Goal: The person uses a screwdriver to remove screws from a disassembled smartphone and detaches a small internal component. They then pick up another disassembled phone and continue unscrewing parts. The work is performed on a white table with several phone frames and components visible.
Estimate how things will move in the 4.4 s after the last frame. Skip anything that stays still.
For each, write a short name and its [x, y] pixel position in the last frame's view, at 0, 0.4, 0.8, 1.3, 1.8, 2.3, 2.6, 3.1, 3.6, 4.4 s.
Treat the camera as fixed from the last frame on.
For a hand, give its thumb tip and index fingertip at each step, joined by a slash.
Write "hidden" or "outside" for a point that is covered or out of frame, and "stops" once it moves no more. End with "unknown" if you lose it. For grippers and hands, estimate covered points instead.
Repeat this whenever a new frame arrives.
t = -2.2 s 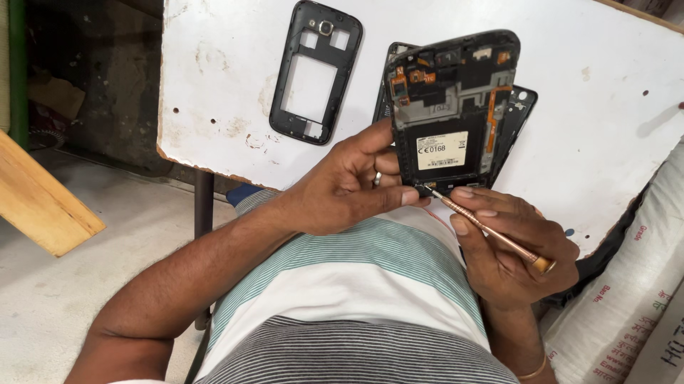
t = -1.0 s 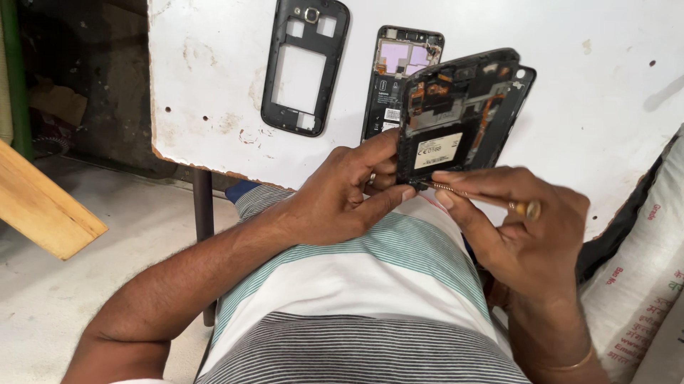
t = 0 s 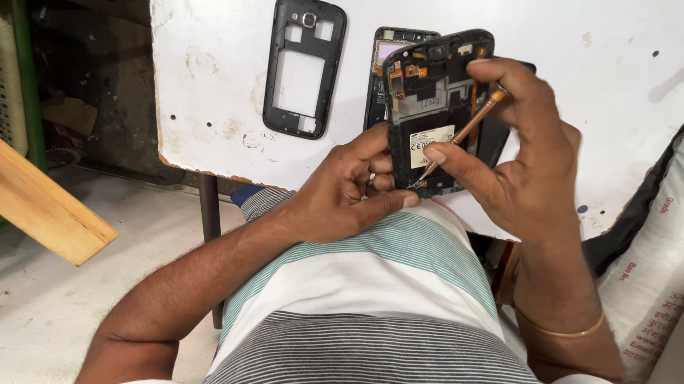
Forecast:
black phone chassis with white label: [436, 112] [432, 109] [434, 109] [417, 92] [419, 86] [425, 89] [424, 91] [425, 96] [421, 99] [437, 119]
copper-colored screwdriver: [461, 135] [465, 133] [456, 124] [456, 169] [459, 174] [454, 177] [452, 181] [467, 208] [483, 235] [482, 186]
small round component with orange flex tab: [418, 185] [418, 180] [419, 183] hidden hidden hidden hidden hidden [411, 170] hidden
left hand: [410, 197]/[429, 141] [407, 195]/[425, 134] [410, 196]/[430, 123] [402, 180]/[412, 110] [399, 180]/[405, 101] [398, 181]/[399, 107] [392, 167]/[405, 111] [393, 157]/[409, 109] [391, 162]/[408, 110] [398, 175]/[423, 130]
right hand: [424, 148]/[477, 69] [456, 141]/[493, 69] [463, 122]/[468, 58] [453, 172]/[486, 135] [442, 164]/[453, 142] [410, 173]/[421, 168] [407, 174]/[413, 164] [418, 175]/[425, 166] [509, 216]/[499, 190] [522, 181]/[526, 155]

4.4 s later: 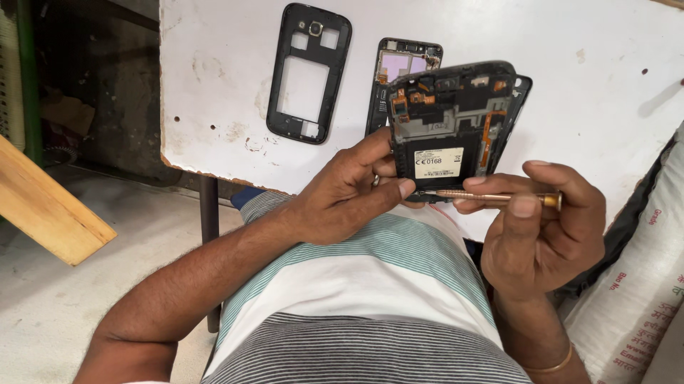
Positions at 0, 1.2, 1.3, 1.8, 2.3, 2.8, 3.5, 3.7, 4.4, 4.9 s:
black phone chassis with white label: [447, 130] [453, 135] [456, 139] [429, 114] [431, 104] [437, 113] [452, 110] [450, 103] [415, 91] [354, 52]
copper-colored screwdriver: [489, 197] [467, 163] [459, 176] [450, 193] hidden hidden [462, 191] [466, 192] [483, 204] [530, 207]
small round component with orange flex tab: hidden hidden hidden [420, 180] [422, 181] [425, 181] hidden hidden [442, 173] [498, 163]
left hand: [406, 183]/[432, 140] [416, 191]/[437, 138] [413, 194]/[436, 140] [405, 166]/[417, 119] [404, 162]/[417, 114] [408, 165]/[419, 114] [416, 170]/[420, 115] [408, 167]/[413, 114] [400, 154]/[398, 95] [362, 115]/[343, 56]
right hand: [530, 194]/[534, 168] [481, 136]/[468, 122] [473, 154]/[462, 136] [493, 211]/[483, 204] [414, 186]/[425, 172] [421, 189]/[436, 188] [410, 191]/[437, 172] [425, 173]/[441, 164] [452, 178]/[449, 176] [502, 169]/[502, 168]

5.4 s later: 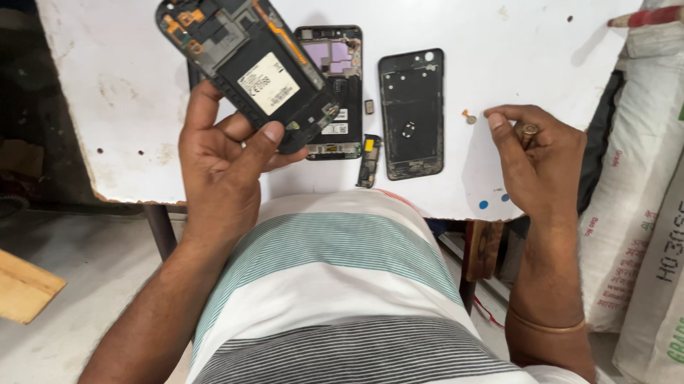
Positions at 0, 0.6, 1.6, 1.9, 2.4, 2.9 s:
black phone chassis with white label: [252, 66] [340, 108] [350, 108] [351, 109] [359, 114] [365, 123]
copper-colored screwdriver: [526, 141] [476, 167] [429, 175] [428, 177] [433, 180] [426, 180]
left hand: [274, 126]/[244, 73] [327, 170]/[322, 100] [317, 155]/[323, 95] [333, 176]/[319, 89] [333, 179]/[325, 98] [338, 185]/[337, 111]
right hand: [497, 118]/[494, 114] [442, 143]/[430, 129] [396, 147]/[382, 123] [394, 150]/[382, 127] [395, 158]/[387, 132] [391, 162]/[385, 156]

